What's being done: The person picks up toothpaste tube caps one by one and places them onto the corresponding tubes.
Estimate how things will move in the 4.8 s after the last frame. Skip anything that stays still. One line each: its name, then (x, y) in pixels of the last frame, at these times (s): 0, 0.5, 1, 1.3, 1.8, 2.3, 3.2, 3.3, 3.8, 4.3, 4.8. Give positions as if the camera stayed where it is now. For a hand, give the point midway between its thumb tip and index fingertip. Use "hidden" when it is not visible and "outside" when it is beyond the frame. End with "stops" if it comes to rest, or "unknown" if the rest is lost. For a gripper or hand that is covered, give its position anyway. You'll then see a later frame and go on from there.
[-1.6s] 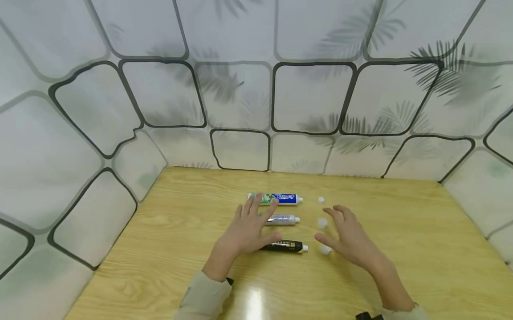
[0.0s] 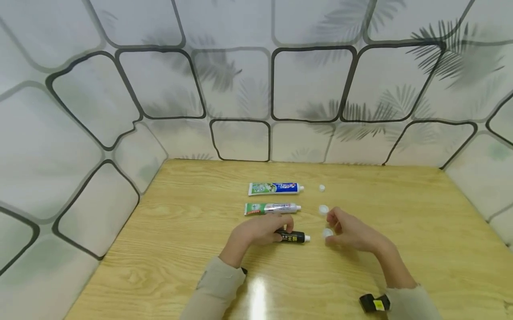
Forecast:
black toothpaste tube: (280, 236) (280, 235) (279, 234) (279, 235) (277, 236) (280, 231) (281, 217) (283, 219) (282, 228) (272, 223) (272, 222)
white toothpaste cap: (328, 234) (329, 234) (328, 233) (328, 234) (331, 234) (333, 229) (332, 219) (332, 218) (332, 216) (330, 217) (324, 217)
left hand: (286, 236) (283, 237) (286, 235) (286, 235) (284, 235) (288, 231) (280, 204) (285, 205) (292, 222) (283, 220) (284, 220)
right hand: (326, 230) (326, 231) (325, 233) (326, 235) (328, 235) (330, 231) (328, 221) (328, 221) (328, 219) (325, 220) (319, 219)

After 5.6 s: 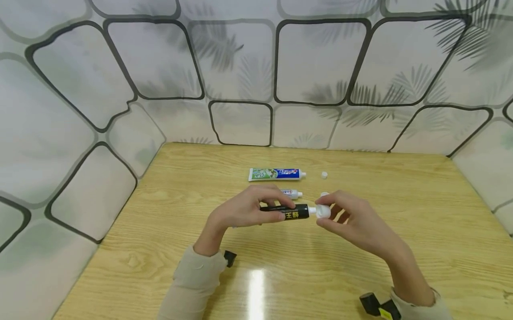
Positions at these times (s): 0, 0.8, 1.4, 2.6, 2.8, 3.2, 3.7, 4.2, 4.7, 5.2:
white toothpaste cap: (323, 212) (318, 211) (316, 210) (312, 204) (313, 203) (317, 201) (315, 203) (314, 205) stops
right hand: (316, 214) (314, 214) (314, 214) (311, 205) (313, 204) (314, 201) (314, 205) (312, 206) (313, 209) (312, 212)

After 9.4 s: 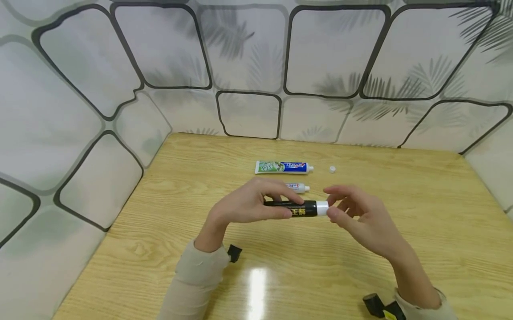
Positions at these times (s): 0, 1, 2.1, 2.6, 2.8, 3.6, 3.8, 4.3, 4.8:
black toothpaste tube: (281, 210) (283, 208) (293, 216) (299, 214) (305, 217) (309, 215) (309, 211) (307, 211) (303, 213)
white toothpaste cap: (322, 208) (321, 202) (333, 197) (339, 195) (345, 203) (347, 201) (347, 201) (346, 203) (343, 205)
left hand: (297, 210) (300, 207) (301, 211) (298, 214) (301, 218) (310, 219) (307, 211) (304, 211) (301, 213)
right hand: (325, 203) (318, 204) (331, 197) (339, 195) (345, 201) (352, 201) (353, 199) (351, 202) (345, 207)

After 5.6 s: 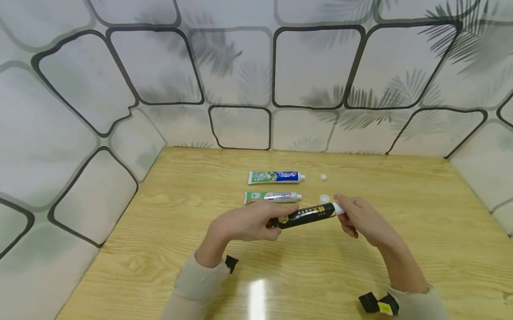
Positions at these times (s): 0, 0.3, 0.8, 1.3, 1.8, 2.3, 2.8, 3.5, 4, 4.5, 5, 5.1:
black toothpaste tube: (300, 217) (299, 216) (298, 214) (296, 212) (293, 214) (292, 218) (292, 222) (292, 228) stops
white toothpaste cap: (338, 208) (338, 208) (337, 208) (334, 209) (330, 213) (328, 218) (326, 223) (323, 228) stops
left hand: (291, 218) (290, 216) (288, 217) (287, 213) (281, 215) (278, 217) (278, 220) (277, 226) (278, 226) (278, 225) (278, 221) (277, 215)
right hand: (340, 209) (339, 209) (337, 210) (328, 203) (325, 213) (324, 219) (321, 224) (319, 230) (319, 232) (319, 229) (324, 223) (326, 219)

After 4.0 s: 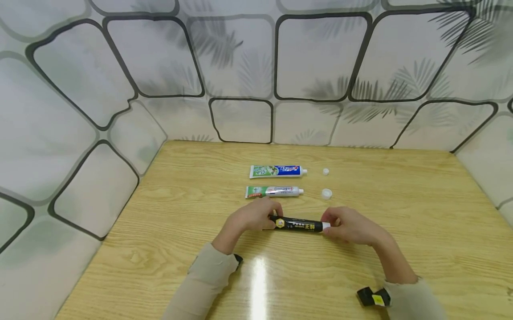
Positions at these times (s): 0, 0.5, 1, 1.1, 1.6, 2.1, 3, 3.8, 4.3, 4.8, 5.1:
silver and green toothpaste tube: (274, 191) (274, 191) (274, 191) (274, 191) (274, 191) (277, 195) (285, 195) (287, 193) (287, 196) stops
white toothpaste cap: (326, 193) (326, 193) (326, 193) (326, 193) (326, 193) (327, 195) (331, 194) (337, 185) (332, 191) (332, 194) (329, 195)
left hand: (279, 221) (279, 221) (279, 216) (278, 211) (281, 187) (284, 195) (292, 192) (297, 194) (298, 197) stops
right hand: (321, 228) (320, 224) (326, 219) (328, 214) (332, 196) (325, 196) (327, 194) (333, 187) (327, 193) (324, 195) (322, 197)

